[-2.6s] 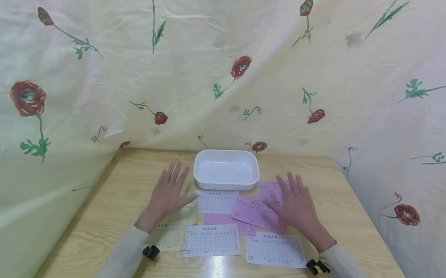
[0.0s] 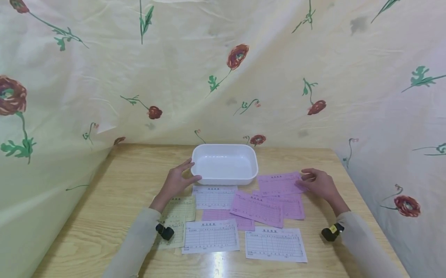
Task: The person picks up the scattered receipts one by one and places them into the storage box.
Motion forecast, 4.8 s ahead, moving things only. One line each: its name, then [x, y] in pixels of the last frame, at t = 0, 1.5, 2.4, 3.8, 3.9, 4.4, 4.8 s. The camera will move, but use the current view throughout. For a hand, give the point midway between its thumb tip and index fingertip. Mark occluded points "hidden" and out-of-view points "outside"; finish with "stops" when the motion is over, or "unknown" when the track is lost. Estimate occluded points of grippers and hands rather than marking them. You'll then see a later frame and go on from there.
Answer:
pink paper receipt: [280, 185] [284, 185] [289, 173] [262, 149] [258, 149] [238, 149] [229, 150]
right hand: [307, 177] [309, 182] [317, 172] [289, 148] [285, 148] [266, 148] [256, 149]

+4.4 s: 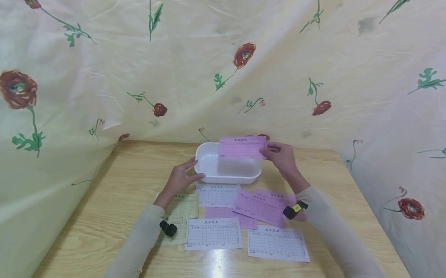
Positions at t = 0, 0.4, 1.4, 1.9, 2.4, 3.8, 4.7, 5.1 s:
pink paper receipt: [242, 148] [233, 149] [224, 158] [222, 160] [221, 161] [222, 165] stops
right hand: [270, 147] [260, 149] [246, 156] [244, 158] [244, 158] [284, 167] [313, 193] [311, 198]

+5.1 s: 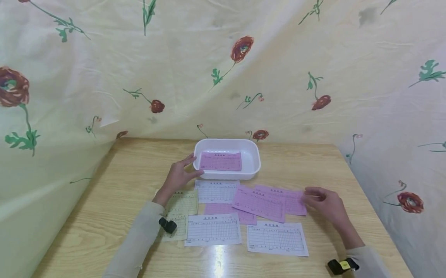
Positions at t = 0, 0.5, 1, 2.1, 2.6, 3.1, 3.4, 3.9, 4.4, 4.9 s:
pink paper receipt: [286, 199] [285, 199] [285, 198] [290, 191] [294, 183] [297, 174] [294, 169] [277, 161] [257, 156] [241, 154]
right hand: [311, 194] [309, 197] [310, 199] [319, 190] [325, 182] [329, 175] [326, 170] [308, 160] [286, 154] [269, 150]

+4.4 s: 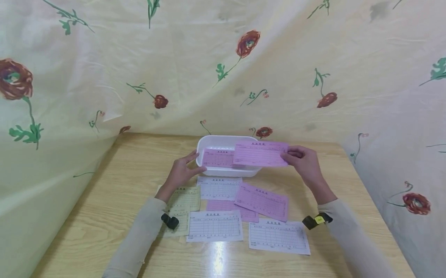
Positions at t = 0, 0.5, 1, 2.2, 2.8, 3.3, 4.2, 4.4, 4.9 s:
pink paper receipt: [261, 154] [244, 151] [232, 151] [225, 155] [223, 160] stops
right hand: [290, 152] [273, 148] [260, 147] [246, 150] [251, 146] [264, 147] [292, 181] [294, 187] [295, 198]

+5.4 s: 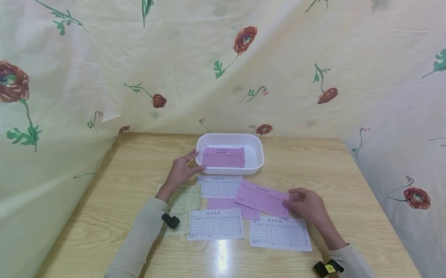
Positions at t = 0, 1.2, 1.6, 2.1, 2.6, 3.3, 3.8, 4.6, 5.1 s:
pink paper receipt: [262, 200] [265, 195] [265, 192] [263, 187] [260, 174] [254, 161] [249, 153] [234, 145] [226, 152]
right hand: [294, 198] [296, 194] [297, 191] [296, 184] [292, 173] [286, 159] [279, 149] [263, 142] [254, 146]

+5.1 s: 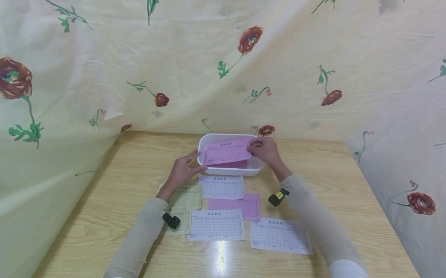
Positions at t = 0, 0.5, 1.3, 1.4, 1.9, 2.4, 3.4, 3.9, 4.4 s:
right hand: [256, 147] [250, 148] [256, 145] [257, 145] [271, 154] [289, 176] [306, 212] [309, 218] [310, 221]

